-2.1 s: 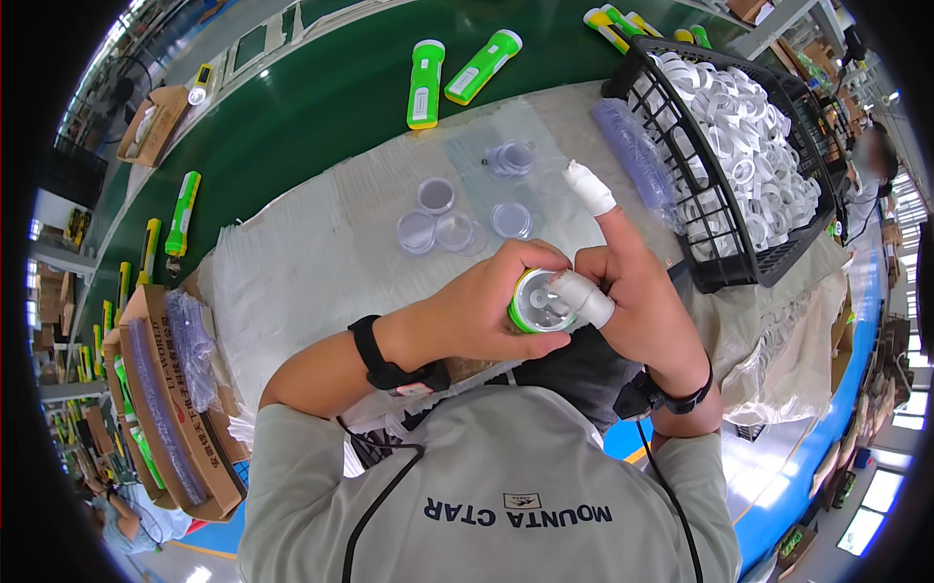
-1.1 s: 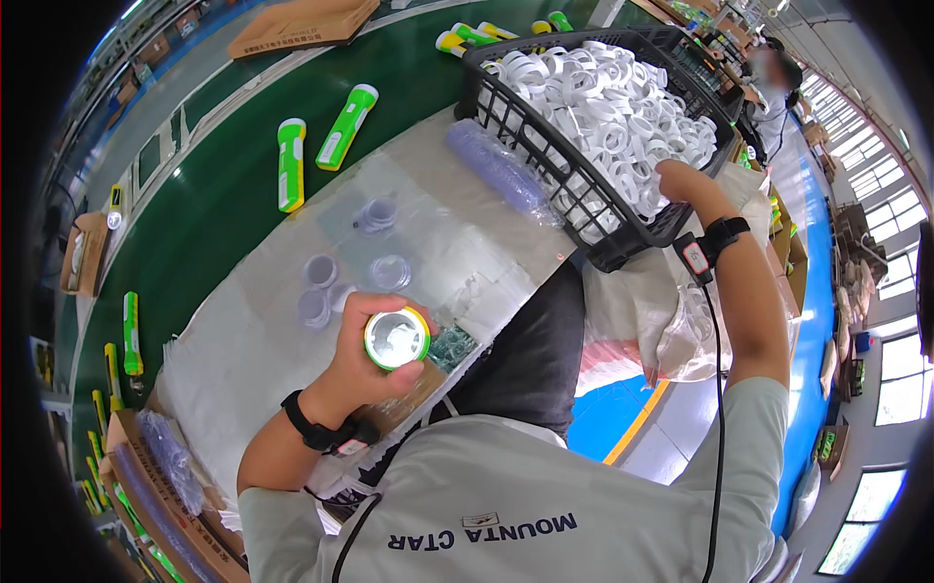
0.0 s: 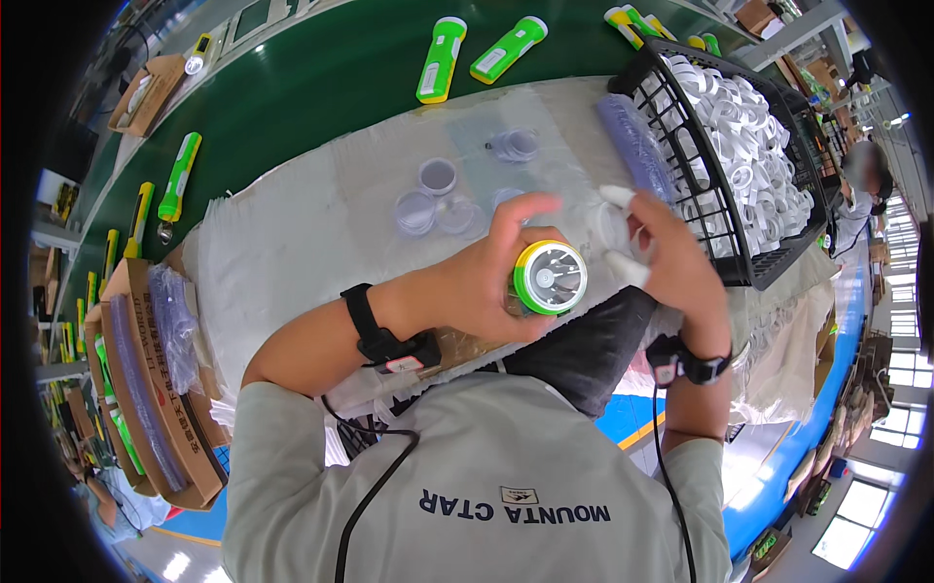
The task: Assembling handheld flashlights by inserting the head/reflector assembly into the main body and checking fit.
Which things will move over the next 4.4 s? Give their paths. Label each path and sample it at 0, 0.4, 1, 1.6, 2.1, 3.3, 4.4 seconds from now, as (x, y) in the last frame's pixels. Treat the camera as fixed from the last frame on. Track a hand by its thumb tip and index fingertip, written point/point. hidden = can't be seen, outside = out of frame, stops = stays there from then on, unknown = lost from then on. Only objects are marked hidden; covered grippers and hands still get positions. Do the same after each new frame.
green and yellow flashlight: (546, 278) (545, 280) (553, 284) (572, 283) (586, 273) (596, 301) (468, 64)
white plastic ring: (616, 230) (561, 277) (581, 273) (610, 260) (607, 260) (646, 274) (480, 29)
clear plastic lens: (555, 275) (562, 277) (580, 273) hidden hidden hidden hidden
left hand: (549, 324)/(559, 205) (545, 313)/(567, 211) (551, 309)/(580, 271) (559, 312)/(597, 270) (565, 303)/(602, 268) (573, 374)/(581, 289) (338, 68)/(322, 63)
right hand: (613, 263)/(609, 187) (588, 316)/(557, 184) (590, 314)/(552, 209) (608, 320)/(579, 211) (590, 302)/(585, 181) (692, 277)/(712, 165) (634, 286)/(646, 231)

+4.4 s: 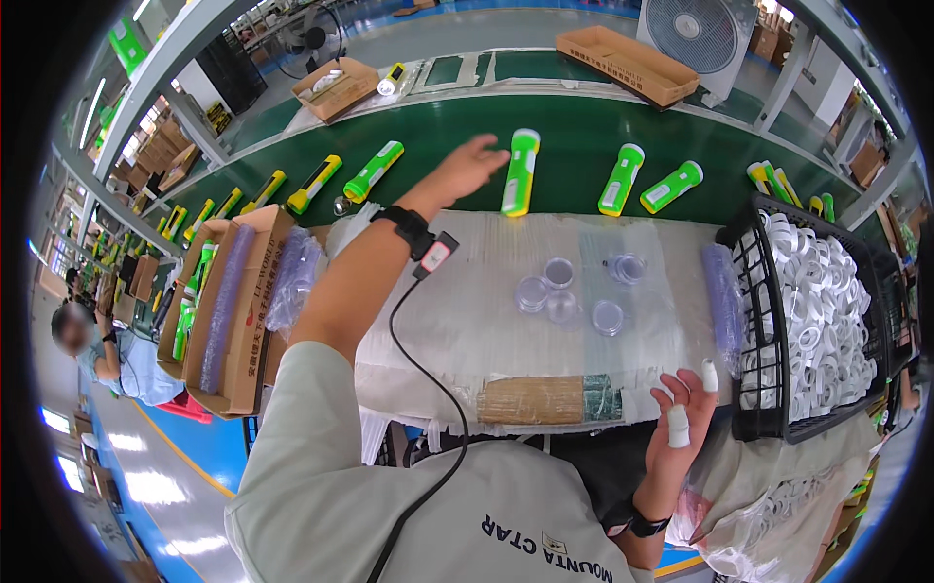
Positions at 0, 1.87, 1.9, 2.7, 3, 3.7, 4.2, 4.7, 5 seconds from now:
green and yellow flashlight: (374, 171) (587, 401) (588, 400) (603, 391) (602, 395) (607, 389) (607, 399) (608, 400) (590, 389)
left hand: (507, 154)/(495, 143) (602, 397)/(619, 389) (604, 398)/(625, 387) (604, 437)/(633, 377) (594, 437)/(629, 374) (604, 428)/(631, 368) (599, 435)/(631, 377) (604, 434)/(638, 375) (592, 428)/(622, 364)
right hand: (678, 405)/(705, 365) (648, 310)/(659, 284) (649, 306)/(660, 281) (637, 446)/(611, 398) (640, 451)/(623, 389) (635, 453)/(608, 405) (636, 398)/(689, 317) (633, 406)/(666, 316) (831, 384)/(832, 361)

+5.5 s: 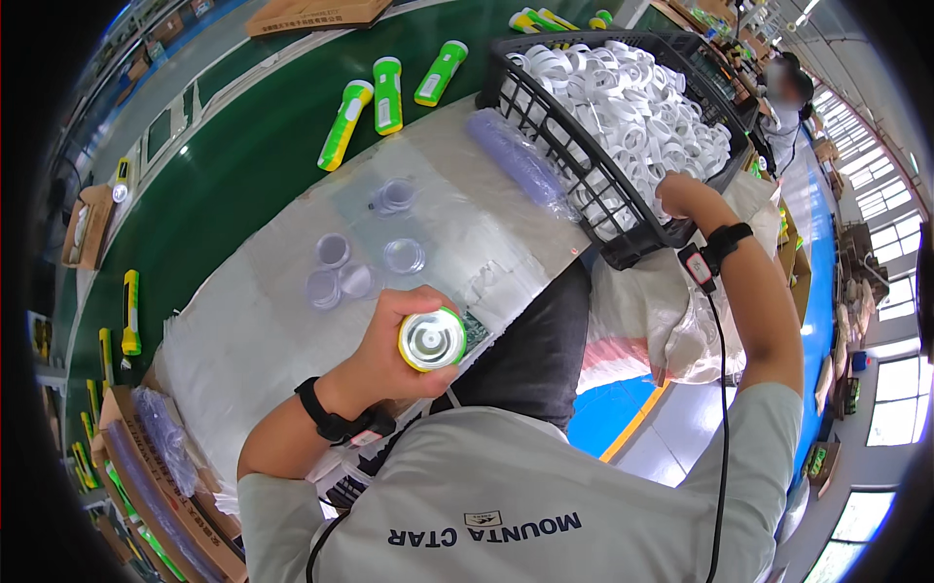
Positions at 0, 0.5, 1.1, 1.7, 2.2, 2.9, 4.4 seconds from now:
green and yellow flashlight: (432, 340) (414, 348) (403, 331) (387, 333) (389, 354) (403, 357) (410, 360)
white plastic ring: hidden hidden (472, 248) (404, 320) (367, 355) (384, 361) (402, 370)
clear plastic lens: (432, 338) (451, 330) (440, 331) (440, 330) (457, 326) hidden (483, 320)
left hand: (456, 373)/(432, 302) (466, 364)/(447, 298) (466, 372)/(440, 297) (459, 381)/(414, 262) (458, 370)/(470, 317) (462, 367)/(474, 327) (457, 348)/(475, 326)
right hand: (674, 204)/(666, 198) (674, 199)/(671, 187) (494, 273)/(482, 206) (494, 360)/(447, 217) (471, 361)/(400, 258) (483, 352)/(396, 280) (445, 368)/(433, 263)

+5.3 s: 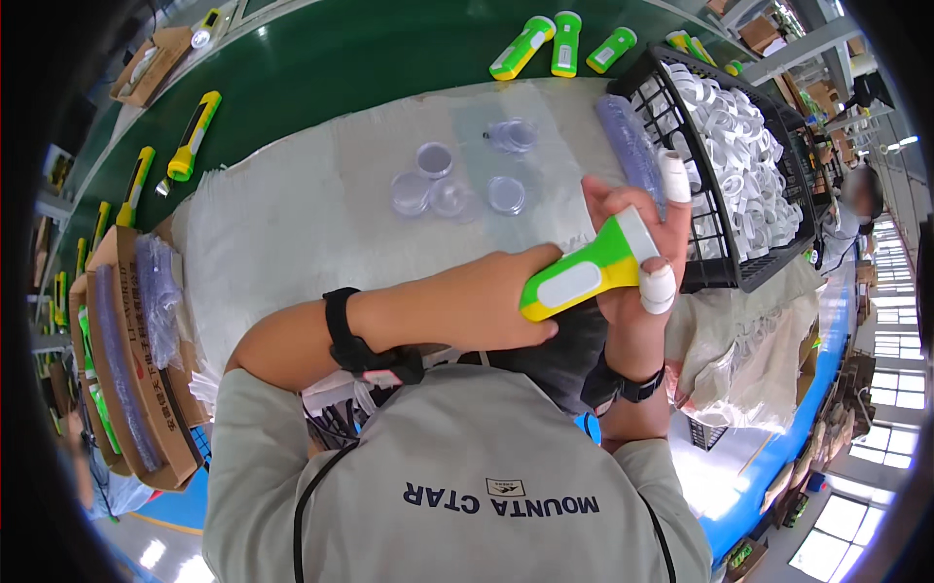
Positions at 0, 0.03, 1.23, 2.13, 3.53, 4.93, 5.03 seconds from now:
green and yellow flashlight: (587, 268) (591, 269) (683, 291) (531, 17) stops
green and yellow flashlight: (194, 136) (194, 136) (194, 136) (194, 136) (460, 269) (566, 297) (566, 274)
white plastic ring: (638, 236) (645, 239) (723, 270) outside stops
left hand: (551, 333)/(561, 287) (556, 345)/(563, 300) (528, 315)/(517, 266) (189, 166)/(175, 151) (461, 332)/(508, 272) (567, 313)/(580, 304) (568, 312)/(591, 264)
right hand: (659, 265)/(663, 162) (665, 268)/(662, 159) (631, 265)/(621, 166) (624, 262)/(621, 182) (457, 292)/(450, 220) (520, 195)/(525, 166) (527, 191)/(528, 159)

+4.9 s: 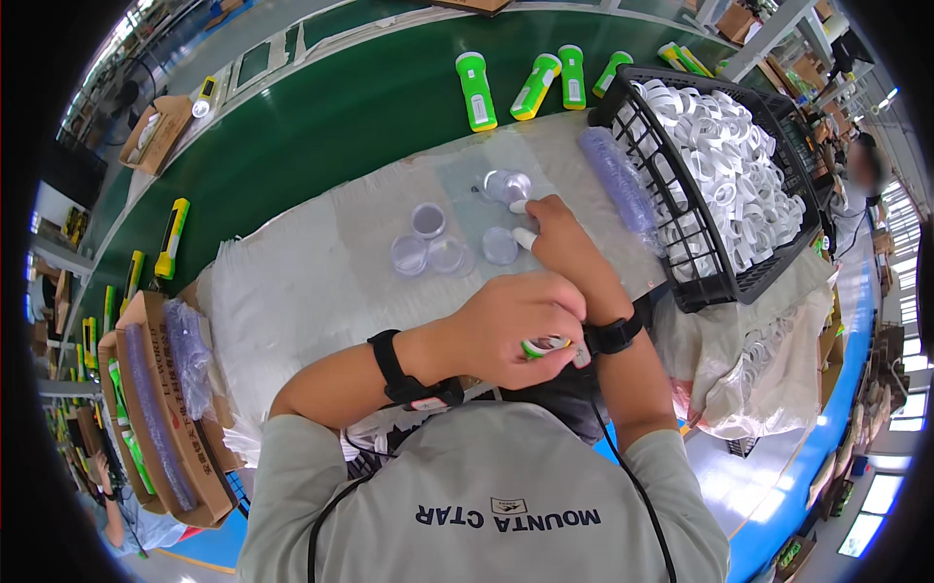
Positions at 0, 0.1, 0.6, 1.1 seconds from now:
green and yellow flashlight: (544, 345) (540, 327) stops
clear plastic lens: (515, 189) (519, 186) (562, 224) (547, 320)
left hand: (560, 354)/(569, 345) (561, 353)/(575, 308) (542, 345)/(559, 302) (536, 358)/(542, 288)
right hand: (518, 238)/(520, 209) (524, 233)/(521, 203) (563, 227)/(554, 208) (552, 308)/(559, 220)

